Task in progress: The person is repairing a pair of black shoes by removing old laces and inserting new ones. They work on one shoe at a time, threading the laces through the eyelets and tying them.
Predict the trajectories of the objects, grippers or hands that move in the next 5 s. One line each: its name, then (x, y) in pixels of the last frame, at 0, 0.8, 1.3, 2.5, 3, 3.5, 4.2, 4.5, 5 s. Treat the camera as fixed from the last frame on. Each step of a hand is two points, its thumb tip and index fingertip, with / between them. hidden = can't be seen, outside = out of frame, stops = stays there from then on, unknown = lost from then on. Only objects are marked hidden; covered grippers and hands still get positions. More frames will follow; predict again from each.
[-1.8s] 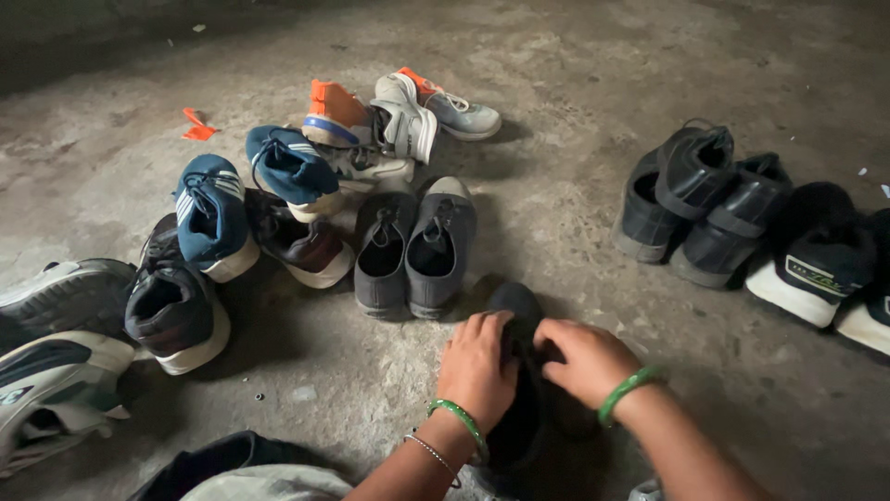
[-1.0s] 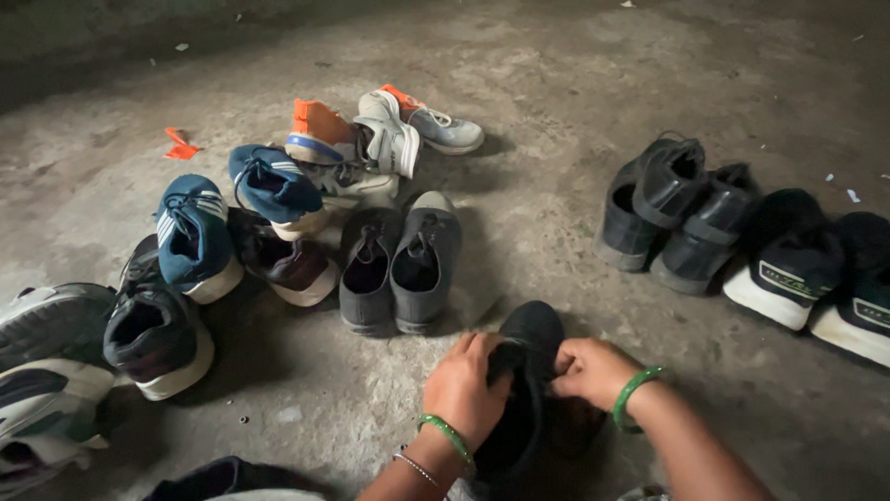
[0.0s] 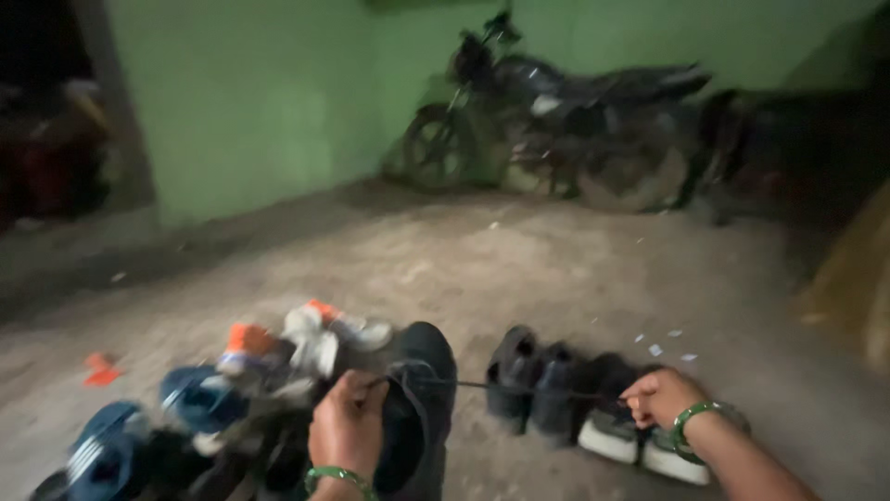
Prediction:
black lace-up shoe: (414, 411) (500, 241) (485, 213) (492, 200) (489, 197) (492, 195) (461, 186) (431, 213) (395, 338)
left hand: (384, 386)/(375, 383) (470, 169)/(459, 168) (462, 129)/(470, 128) (489, 134)/(491, 140) (479, 141)/(475, 149) (477, 140)/(474, 149) (441, 114)/(446, 117) (410, 144)/(411, 148) (367, 247)/(383, 242)
right hand: (626, 398)/(621, 399) (499, 174)/(498, 172) (504, 143)/(498, 142) (515, 131)/(515, 142) (502, 138)/(509, 140) (519, 136)/(517, 144) (485, 116)/(489, 123) (455, 149)/(456, 155) (408, 247)/(411, 246)

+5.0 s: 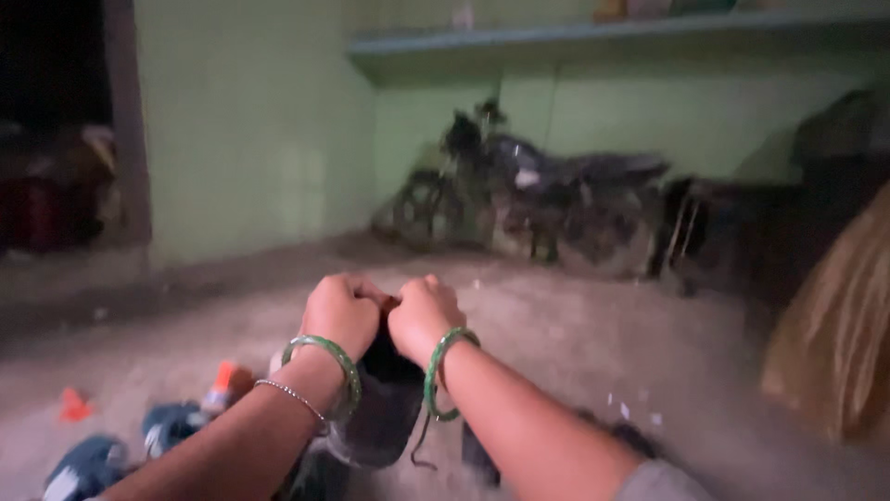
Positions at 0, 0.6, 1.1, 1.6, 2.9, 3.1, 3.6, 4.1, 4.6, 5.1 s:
black lace-up shoe: (384, 383) outside outside outside outside outside outside outside outside outside
left hand: (365, 304)/(378, 300) outside outside outside outside outside outside outside outside outside
right hand: (400, 306)/(402, 304) outside outside outside outside outside outside outside outside outside

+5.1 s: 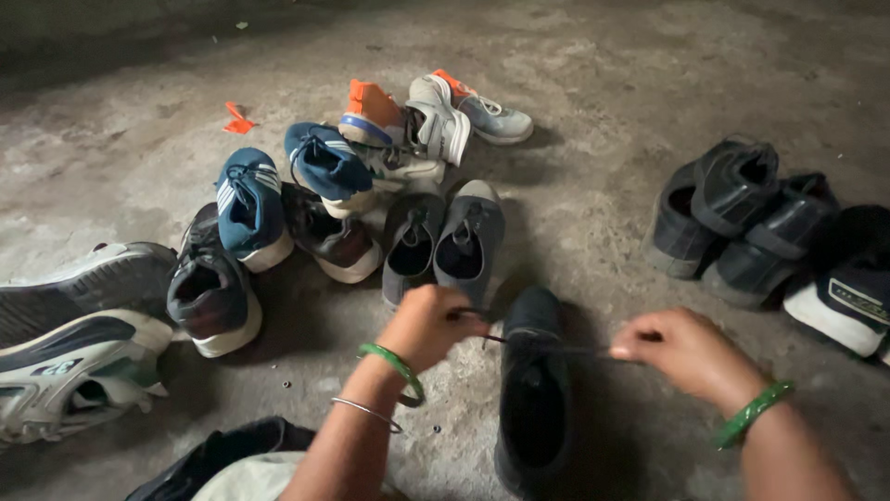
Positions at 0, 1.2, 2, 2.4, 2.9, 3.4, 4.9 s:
left hand: (484, 328)/(464, 322) (503, 359)/(504, 364) (536, 327)/(540, 340) (552, 359)/(546, 354) (548, 347)/(543, 352) (549, 340)/(534, 336) (510, 375)/(503, 358)
right hand: (613, 352)/(618, 356) (566, 370)/(570, 362) (563, 349)/(549, 339) (553, 343)/(548, 340) (556, 342)/(547, 343) (563, 340)/(558, 348) (579, 351)/(582, 347)

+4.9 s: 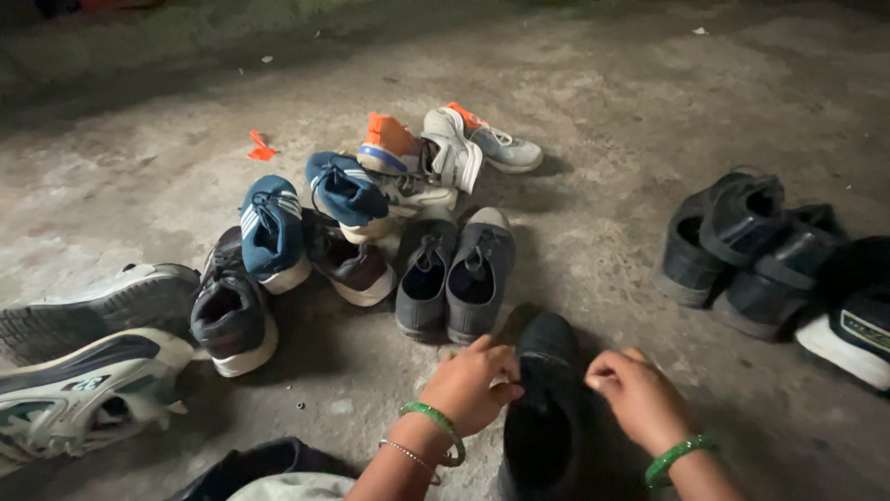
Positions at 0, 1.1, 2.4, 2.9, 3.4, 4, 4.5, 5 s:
black lace-up shoe: (544, 411) (779, 243) outside outside stops
black lace-up shoe: (253, 465) (253, 465) (253, 465) (253, 465) (253, 465) (253, 465) (253, 465) (280, 445)
left hand: (519, 398)/(513, 381) (763, 301)/(762, 247) (865, 364)/outside (477, 294)/(503, 242) (258, 345)/(263, 280) outside/(257, 424) (200, 474)/(208, 436) outside/(253, 450)
right hand: (588, 376)/(592, 371) (793, 352)/(788, 319) outside (723, 313)/(759, 223) (350, 354)/(337, 269) (194, 395)/(169, 334) (231, 407)/(219, 349) (269, 387)/(260, 327)

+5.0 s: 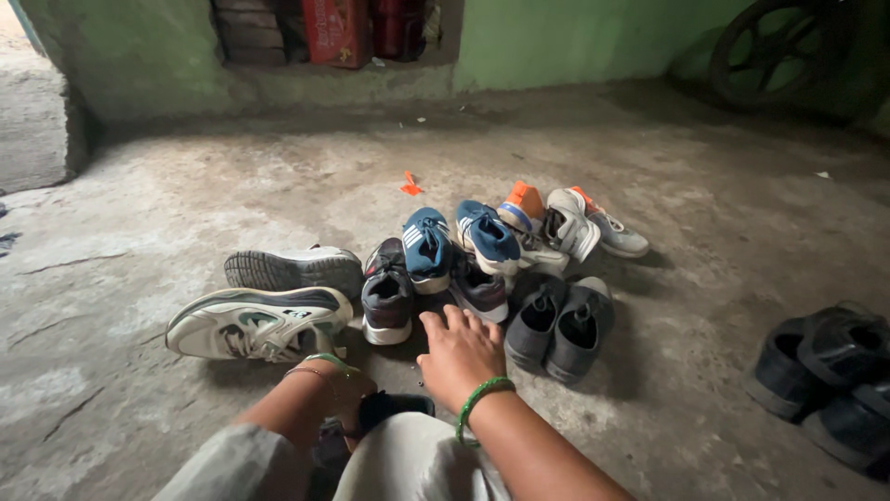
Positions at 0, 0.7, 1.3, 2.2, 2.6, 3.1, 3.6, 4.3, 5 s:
black lace-up shoe: (364, 422) (480, 322) (644, 437) (616, 463) (625, 471) (617, 473) (617, 473) (628, 481) (637, 481)
left hand: (349, 444)/(366, 411) (476, 271)/(475, 269) (629, 404)/(619, 406) (573, 440)/(581, 426) (617, 446)/(611, 430) (560, 395)/(559, 381) (590, 404)/(592, 402) (566, 370)/(571, 377) (601, 397)/(598, 391)
right hand: (422, 359)/(426, 313) (523, 331)/(552, 299) (667, 459)/(733, 399) (672, 450)/(669, 446) (647, 445)/(649, 438) (634, 481)/(644, 442) (633, 460)/(638, 444) (737, 417)/(724, 437) (719, 435)/(711, 433)

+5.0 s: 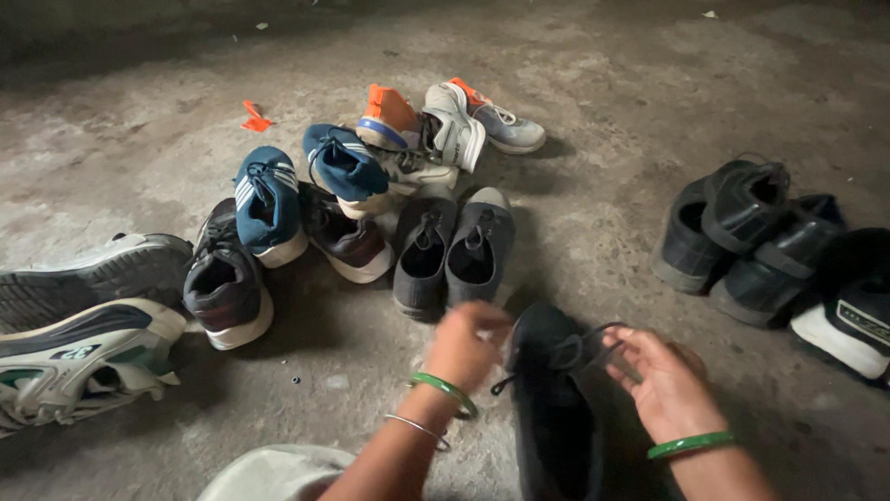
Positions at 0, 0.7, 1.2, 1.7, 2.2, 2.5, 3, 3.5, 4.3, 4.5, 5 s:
black lace-up shoe: (555, 406) (554, 406) (553, 407) (557, 410) (549, 409) (548, 410) (538, 401) (546, 382) (539, 401) (542, 408) (545, 399)
left hand: (507, 329)/(505, 321) (508, 323)/(514, 319) (500, 329)/(484, 332) (542, 383)/(523, 391) (550, 383)/(522, 378) (545, 396)/(523, 382) (538, 376)/(528, 359) (520, 352)/(521, 344) (533, 364)/(530, 364) (538, 367)/(530, 367) (546, 360)/(536, 356)
right hand: (629, 334)/(621, 333) (749, 323)/(745, 327) (588, 369)/(604, 365) (587, 383)/(594, 386) (572, 380)/(591, 360) (562, 368)/(568, 358) (597, 335)/(582, 354) (631, 308)/(622, 357) (549, 383)/(568, 361) (563, 371)/(572, 359) (566, 358)/(575, 351)

